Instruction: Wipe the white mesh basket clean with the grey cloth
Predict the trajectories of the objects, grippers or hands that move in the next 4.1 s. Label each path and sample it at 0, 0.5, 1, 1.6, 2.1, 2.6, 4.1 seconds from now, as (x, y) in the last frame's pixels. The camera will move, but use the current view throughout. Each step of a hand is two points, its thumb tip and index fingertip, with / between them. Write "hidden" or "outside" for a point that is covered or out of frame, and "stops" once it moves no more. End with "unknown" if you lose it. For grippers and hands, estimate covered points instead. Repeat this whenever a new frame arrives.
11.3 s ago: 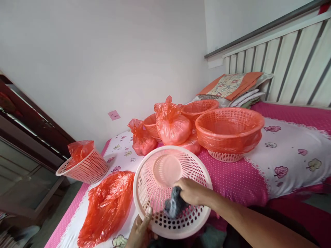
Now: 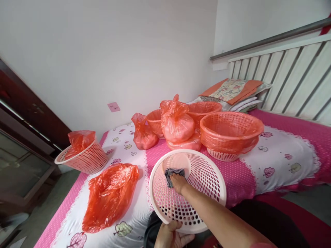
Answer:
grey cloth: (173, 176) (171, 186) (176, 175) (183, 160) (177, 175) (174, 193) (177, 175)
left hand: (183, 223)/(182, 212) (183, 221)/(182, 209) (184, 226)/(181, 212) (186, 218)/(184, 207) (183, 220)/(182, 208) (178, 212)/(181, 206) (178, 217)/(179, 207)
right hand: (168, 185)/(169, 180) (169, 192)/(169, 189) unknown

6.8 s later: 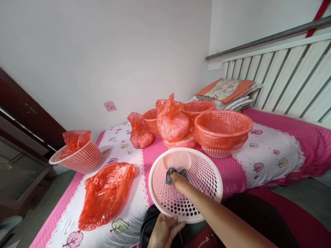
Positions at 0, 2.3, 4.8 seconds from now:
grey cloth: (174, 175) (174, 179) (184, 181)
left hand: (179, 216)/(177, 205) (176, 208)/(177, 202) (179, 210)/(180, 212)
right hand: (165, 177)/(167, 176) (174, 185)/(170, 184) (186, 174)/(185, 173)

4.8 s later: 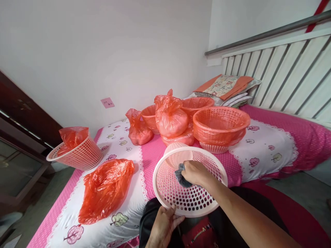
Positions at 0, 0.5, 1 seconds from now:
white mesh basket: (189, 180) (188, 180) (181, 172)
grey cloth: (182, 176) (184, 165) (180, 194)
left hand: (177, 204)/(178, 205) (176, 204)/(178, 204) (172, 200)/(177, 194)
right hand: (184, 169)/(182, 168) (183, 157)/(185, 161) (177, 169)/(175, 173)

